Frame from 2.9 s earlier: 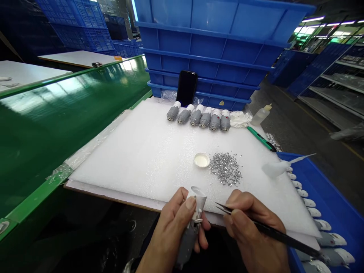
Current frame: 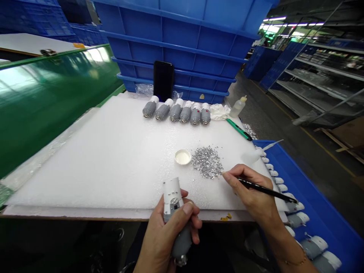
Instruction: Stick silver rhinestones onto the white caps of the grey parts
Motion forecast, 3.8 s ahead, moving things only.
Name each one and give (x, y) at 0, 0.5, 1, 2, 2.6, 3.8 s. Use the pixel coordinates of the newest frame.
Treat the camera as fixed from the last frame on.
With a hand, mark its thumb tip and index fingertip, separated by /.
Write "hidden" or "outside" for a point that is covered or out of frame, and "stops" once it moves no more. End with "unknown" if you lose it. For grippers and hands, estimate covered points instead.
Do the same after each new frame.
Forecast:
grey part with white cap: (177, 220) (181, 221) (186, 223) (187, 223) (188, 221) (173, 221)
black tweezers: (259, 188) (299, 232) (294, 234) (293, 247) (257, 245) (250, 232)
right hand: (224, 174)/(228, 181) (255, 209)/(260, 218) (251, 210)/(257, 222) (254, 217)/(250, 218) (222, 232)/(214, 236) (203, 218)/(202, 226)

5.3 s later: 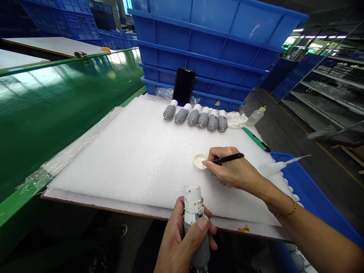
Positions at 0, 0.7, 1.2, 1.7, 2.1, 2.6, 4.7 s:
grey part with white cap: (196, 226) (206, 226) (211, 225) (211, 224) (208, 220) (206, 219) (212, 233)
black tweezers: (224, 159) (285, 208) (288, 221) (286, 222) (289, 226) (288, 229) (287, 209)
left hand: (208, 211)/(208, 210) (203, 211)/(212, 199) (211, 215)/(215, 199) (211, 215)/(213, 198) (216, 218)/(212, 205) (219, 219)/(210, 205) (211, 221)/(226, 214)
right hand: (206, 161)/(213, 169) (229, 190)/(241, 209) (228, 193)/(235, 214) (227, 194)/(234, 214) (229, 197)/(235, 217) (229, 198)/(234, 220) (241, 192)/(246, 198)

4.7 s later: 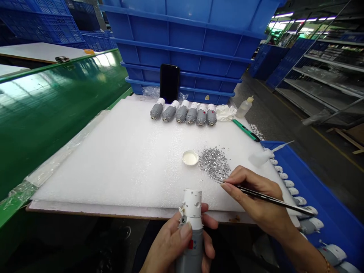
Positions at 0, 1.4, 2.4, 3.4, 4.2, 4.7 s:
grey part with white cap: (192, 231) (188, 219) (186, 217) (183, 218) (178, 221) (173, 221)
black tweezers: (266, 199) (264, 211) (268, 242) (256, 241) (218, 152) (210, 151)
left hand: (190, 219)/(208, 209) (198, 200)/(194, 192) (204, 203)/(197, 191) (198, 201)/(193, 192) (189, 203)/(194, 207) (179, 199)/(190, 197)
right hand: (224, 186)/(228, 191) (220, 194)/(227, 203) (221, 226)/(221, 230) (215, 220)/(213, 225) (191, 155)/(201, 161) (191, 157)/(199, 163)

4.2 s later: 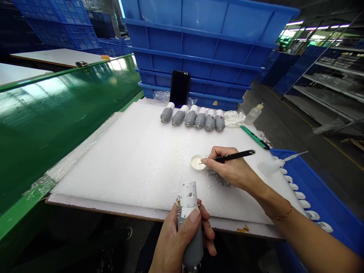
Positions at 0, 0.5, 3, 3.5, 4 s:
grey part with white cap: (191, 224) (185, 224) hidden (201, 225) hidden
black tweezers: (229, 158) (220, 157) (268, 221) (296, 210) (281, 200)
left hand: (202, 206)/(205, 211) (192, 202)/(200, 200) unknown
right hand: (201, 160)/(211, 166) (201, 161)/(209, 168) (217, 196)/(226, 215) (251, 189)/(258, 200) (245, 184)/(253, 196)

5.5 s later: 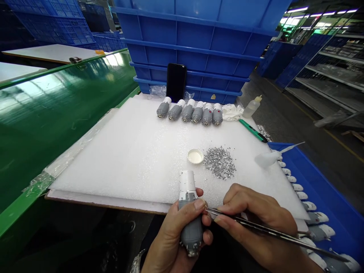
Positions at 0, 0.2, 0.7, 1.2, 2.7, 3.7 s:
black tweezers: (273, 233) (271, 228) (261, 186) (211, 146) (263, 193) (259, 197)
left hand: (203, 200)/(203, 192) (204, 199)/(203, 192) (196, 198)/(200, 193) (192, 201)/(200, 207) (192, 203)/(209, 207) (192, 204)/(204, 206)
right hand: (219, 215)/(222, 222) (218, 214)/(224, 224) (215, 179)/(228, 193) (197, 154)/(206, 160) (213, 177)/(226, 196) (212, 183)/(224, 201)

